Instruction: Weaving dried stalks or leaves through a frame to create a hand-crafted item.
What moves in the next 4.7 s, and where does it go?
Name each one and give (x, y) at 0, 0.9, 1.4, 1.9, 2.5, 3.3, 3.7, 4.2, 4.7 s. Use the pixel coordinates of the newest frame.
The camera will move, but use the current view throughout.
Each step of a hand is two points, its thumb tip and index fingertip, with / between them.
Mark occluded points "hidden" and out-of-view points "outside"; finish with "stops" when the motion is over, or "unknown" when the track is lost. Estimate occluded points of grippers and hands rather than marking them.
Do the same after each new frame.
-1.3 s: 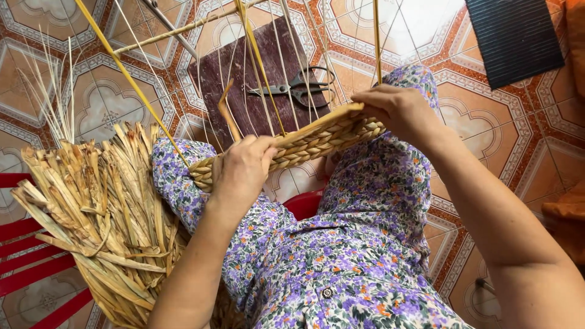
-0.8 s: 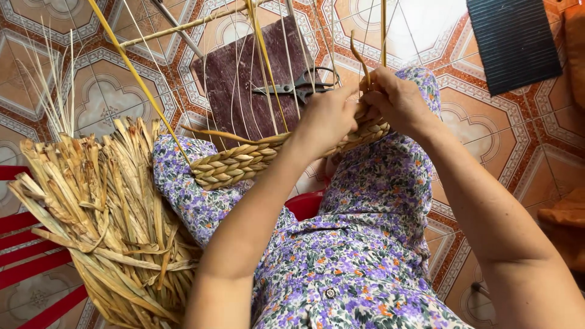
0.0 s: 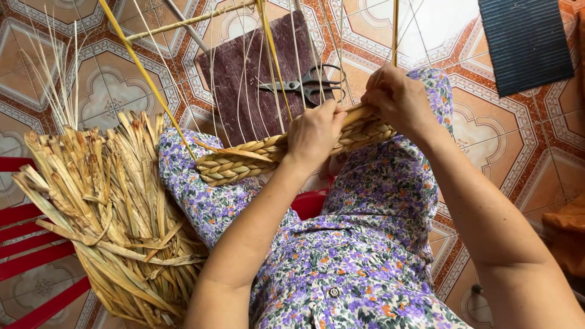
black-handled metal scissors: (303, 86) (307, 86) (339, 50) (492, 150) (429, 152) (391, 162) (391, 163) (423, 152) (365, 33)
dried tan weaving stalk: (355, 112) (326, 129) stops
left hand: (345, 113)/(339, 114) (342, 177)/(347, 170) (337, 149)/(353, 146) (349, 150)/(353, 145) (355, 145)/(360, 138) (356, 143)/(364, 136) (355, 137)/(365, 132) (354, 137)/(365, 133) (325, 157)/(329, 149)
right hand: (367, 92)/(371, 87) (334, 86)/(333, 69) (365, 56)/(383, 48) (561, 182)/(546, 155) (463, 178)/(451, 150) (409, 196)/(413, 164) (405, 201)/(404, 164) (446, 175)/(436, 146) (388, 33)/(376, 29)

